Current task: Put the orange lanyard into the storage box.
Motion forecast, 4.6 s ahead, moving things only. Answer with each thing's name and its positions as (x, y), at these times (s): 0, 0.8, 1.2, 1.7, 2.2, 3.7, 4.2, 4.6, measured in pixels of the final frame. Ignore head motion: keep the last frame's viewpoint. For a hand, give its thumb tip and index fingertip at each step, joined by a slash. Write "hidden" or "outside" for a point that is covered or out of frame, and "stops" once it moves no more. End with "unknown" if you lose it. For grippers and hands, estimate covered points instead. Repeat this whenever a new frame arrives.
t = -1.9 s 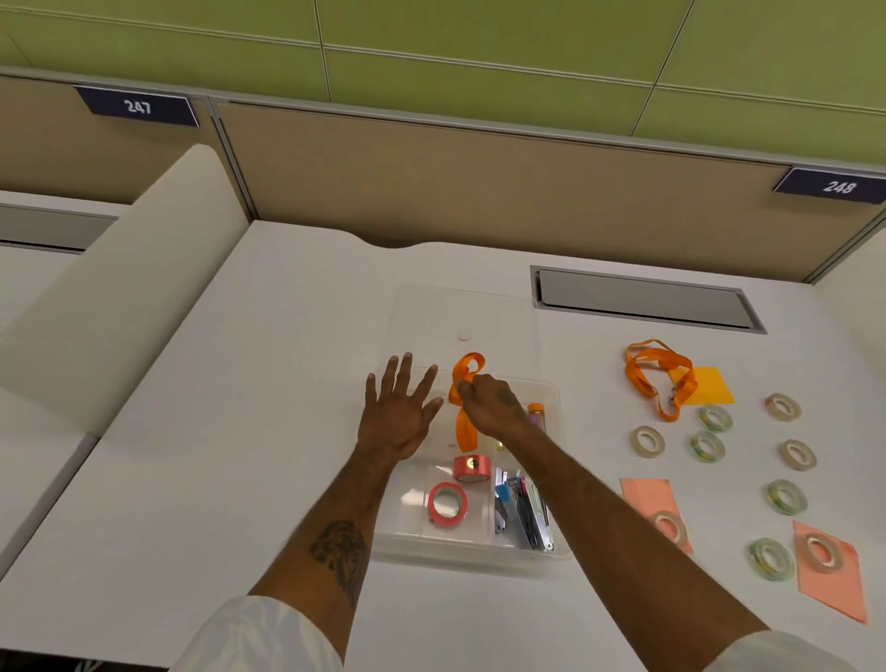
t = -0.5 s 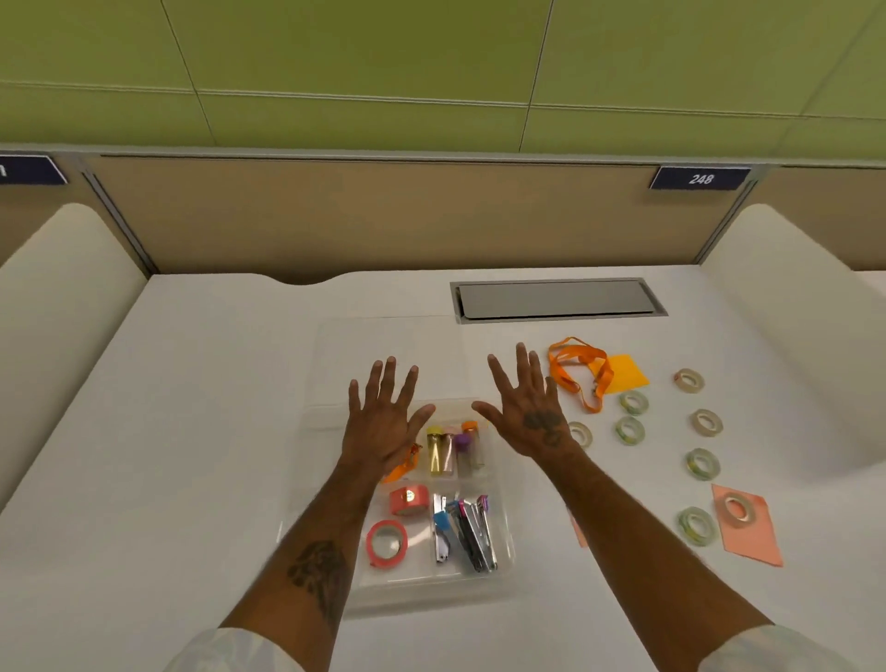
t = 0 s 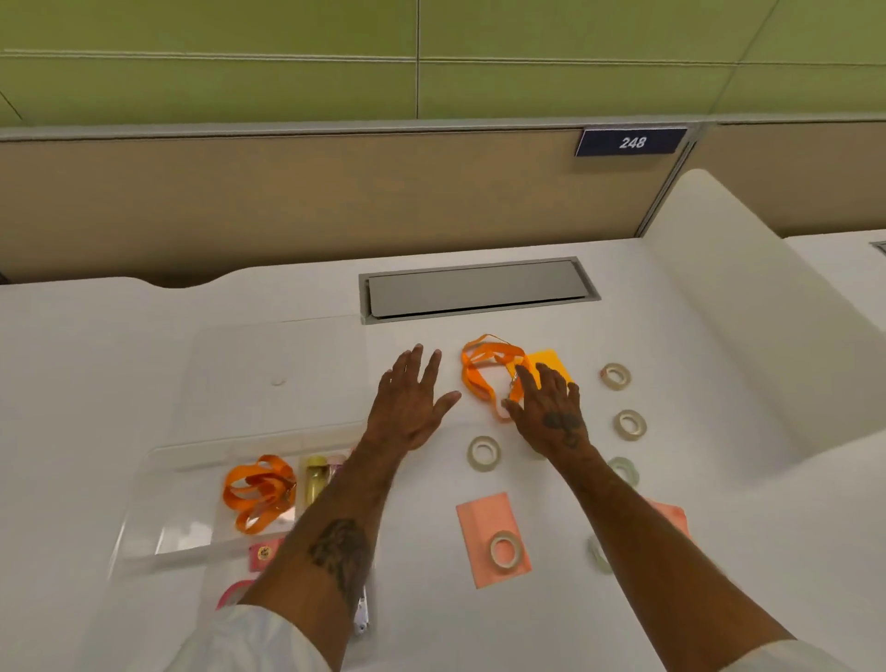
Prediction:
orange lanyard: (491, 371) (493, 367) (462, 343) (303, 414) (221, 464) (247, 475) (257, 478) (257, 478)
left hand: (454, 391)/(433, 351) (457, 356)/(457, 358) (443, 325)/(446, 324) (291, 370)/(300, 367) (200, 424)/(208, 406) (213, 484)/(198, 434) (214, 483)/(200, 432) (217, 480)/(198, 416)
right hand: (509, 407)/(526, 373) (532, 352)/(531, 354) (481, 324)/(478, 328) (330, 371)/(345, 364) (199, 464)/(203, 455) (232, 500)/(256, 483) (280, 466)/(274, 436) (247, 487)/(290, 413)

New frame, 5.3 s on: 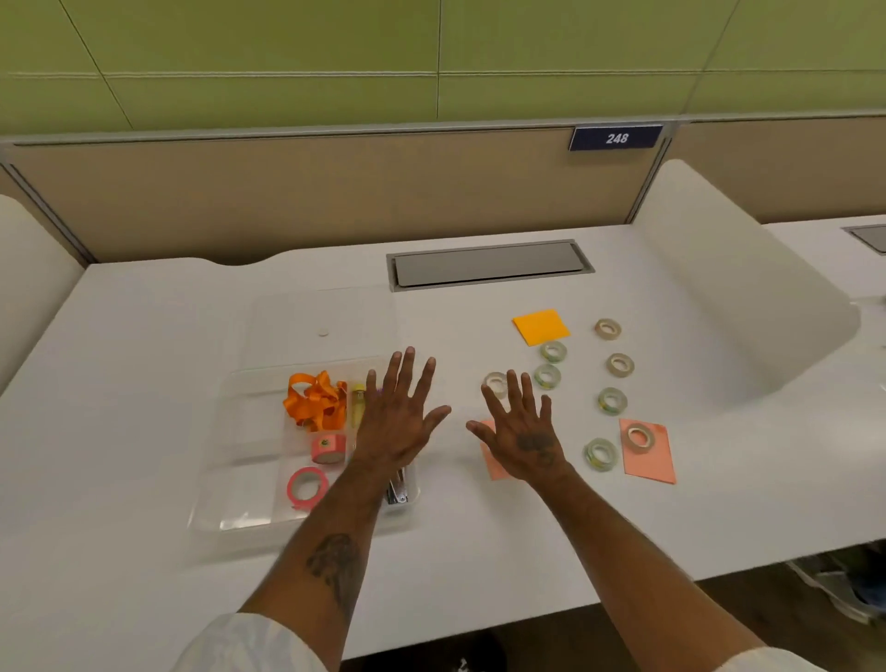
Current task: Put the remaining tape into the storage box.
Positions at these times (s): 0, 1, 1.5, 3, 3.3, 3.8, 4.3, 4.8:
beige clear tape roll: (517, 453) (517, 453) (516, 447) (245, 497) (246, 481) stops
greenish clear tape roll: (599, 453) (593, 431) (590, 419) (268, 475) (261, 482) (266, 503) stops
left hand: (445, 406)/(427, 357) (539, 470)/(519, 409) (525, 454)/(522, 427) (224, 497)/(219, 456) (200, 480)/(182, 433) (209, 475)/(191, 418) (361, 425)/(345, 373) (492, 400)/(482, 353)
right hand: (474, 419)/(493, 406) (603, 470)/(595, 443) (588, 432)/(596, 406) (242, 500)/(249, 449) (230, 511)/(237, 455) (254, 480)/(279, 415) (390, 439)/(413, 387) (532, 418)/(550, 384)

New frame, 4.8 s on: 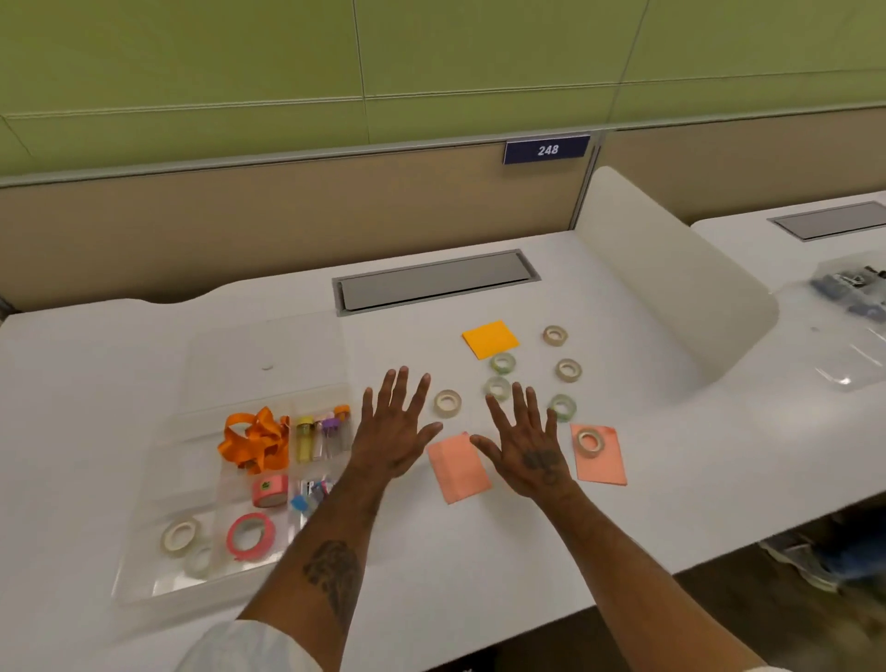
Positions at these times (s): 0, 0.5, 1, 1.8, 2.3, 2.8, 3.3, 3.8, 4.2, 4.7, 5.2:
beige clear tape roll: (447, 402) (447, 402) (454, 399) (373, 398) (196, 488) (178, 540) (170, 572) stops
beige clear tape roll: (590, 441) (590, 441) (534, 428) (435, 405) (253, 463) (206, 500) (201, 498) (203, 516) stops
left hand: (437, 421)/(423, 374) (487, 421)/(473, 379) (470, 418)/(468, 384) (372, 404)/(364, 380) (186, 510)/(176, 472) (165, 565)/(155, 521) (126, 541)/(96, 490) (130, 530)/(100, 471) (247, 479)/(225, 420) (411, 410)/(392, 362) (493, 391)/(477, 349)
right hand: (478, 436)/(495, 398) (558, 461)/(573, 425) (580, 438)/(586, 416) (427, 420)/(430, 391) (229, 486)/(239, 445) (170, 531)/(175, 480) (163, 530)/(165, 478) (174, 522)/(205, 448) (294, 481)/(324, 420) (455, 422)/(476, 384) (539, 414)/(553, 393)

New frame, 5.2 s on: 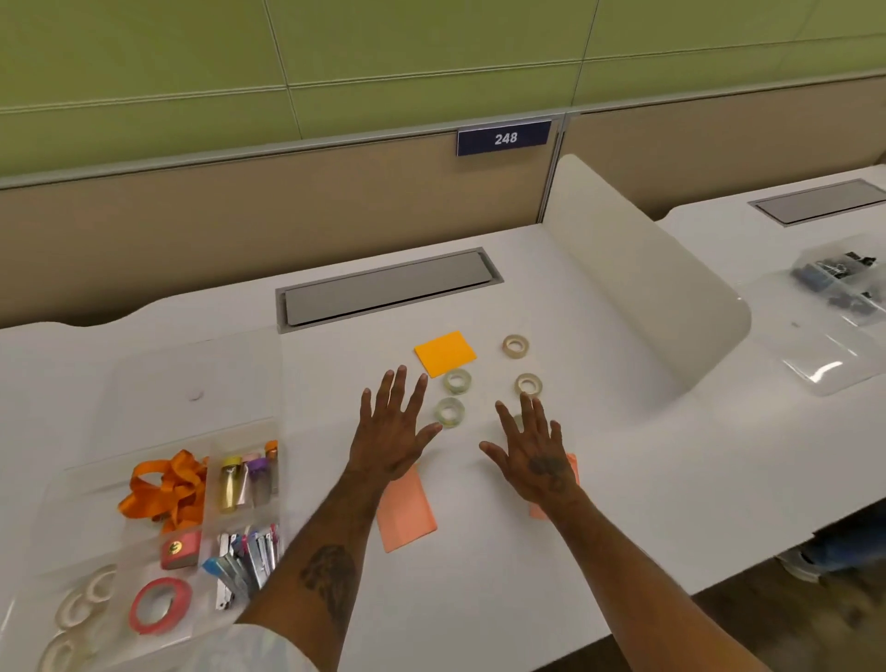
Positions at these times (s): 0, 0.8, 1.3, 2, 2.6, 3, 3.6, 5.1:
greenish clear tape roll: (448, 412) (455, 407) (427, 422) (164, 510) (13, 655) outside hidden hidden
greenish clear tape roll: (521, 423) (526, 425) (487, 419) (258, 472) (110, 574) (64, 600) hidden hidden
left hand: (436, 422)/(419, 374) (461, 431)/(463, 398) (436, 431)/(427, 400) (174, 520)/(164, 481) (33, 664)/(36, 609) outside (19, 603)/outside (457, 396)/(443, 352)
right hand: (488, 445)/(507, 417) (523, 447)/(530, 411) (482, 438)/(489, 404) (239, 502)/(252, 456) (75, 617)/(84, 560) (19, 641)/(35, 572) (75, 597)/(118, 507) (502, 407)/(520, 378)

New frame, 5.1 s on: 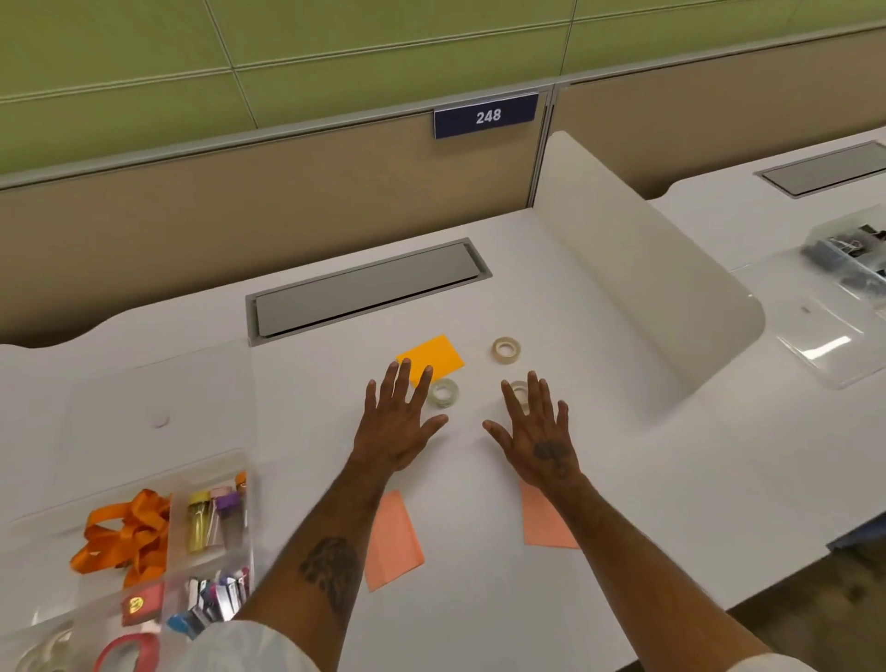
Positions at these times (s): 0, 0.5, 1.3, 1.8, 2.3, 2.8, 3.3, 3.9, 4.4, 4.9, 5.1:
greenish clear tape roll: (443, 392) (445, 393) (423, 409) (232, 494) outside outside hidden hidden hidden hidden hidden
beige clear tape roll: (519, 392) (520, 393) (487, 416) (305, 469) (82, 609) outside hidden hidden hidden hidden hidden
left hand: (441, 415)/(424, 366) (456, 409)/(444, 364) (427, 419)/(423, 385) (237, 510)/(238, 463) outside outside outside (204, 539)/(183, 464) (393, 454)/(369, 400) (429, 428)/(405, 387) (429, 430)/(404, 392)
right hand: (490, 425)/(510, 390) (525, 423)/(516, 397) (480, 436)/(494, 406) (292, 501)/(306, 459) (59, 656)/(77, 597) outside outside (274, 520)/(307, 444) (448, 437)/(468, 385) (489, 393)/(505, 354) (492, 384)/(504, 346)

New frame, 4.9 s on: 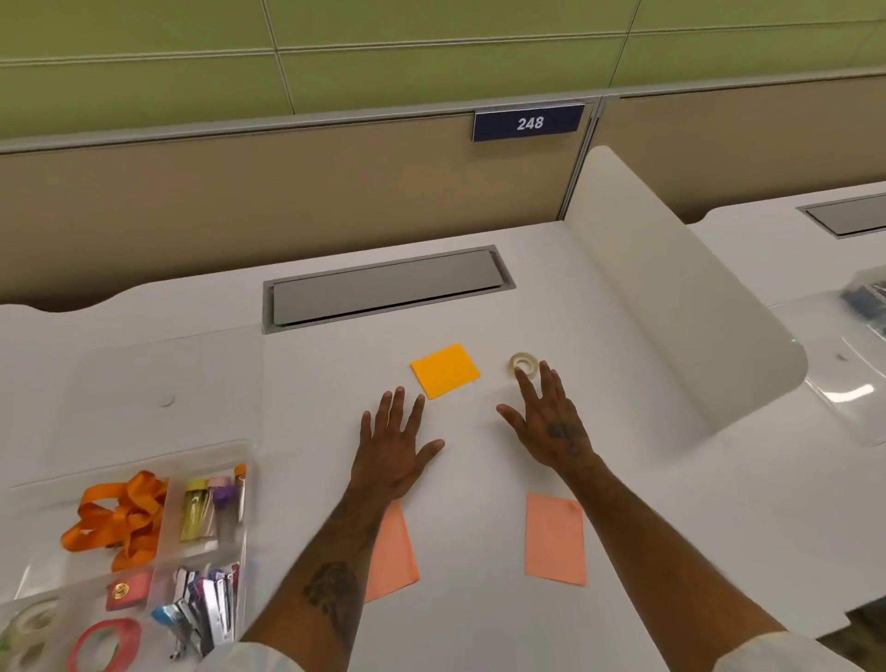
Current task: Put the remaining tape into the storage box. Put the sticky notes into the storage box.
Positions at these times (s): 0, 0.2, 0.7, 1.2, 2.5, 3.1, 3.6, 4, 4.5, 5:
beige clear tape roll: (523, 364) (523, 364) (521, 369) (494, 389) (3, 668) hidden hidden hidden hidden hidden
left hand: (437, 440)/(416, 394) (436, 442)/(414, 399) (435, 442)/(413, 402) (429, 438)/(407, 395) outside outside (180, 671)/(161, 528) (359, 616)/(338, 496) (394, 600)/(380, 496) (392, 595)/(376, 502)
right hand: (503, 410)/(523, 371) (505, 401)/(522, 363) (516, 384)/(516, 362) (484, 405)/(499, 372) outside outside (231, 593)/(280, 508) (432, 550)/(453, 486) (533, 572)/(538, 490) (531, 568)/(564, 502)

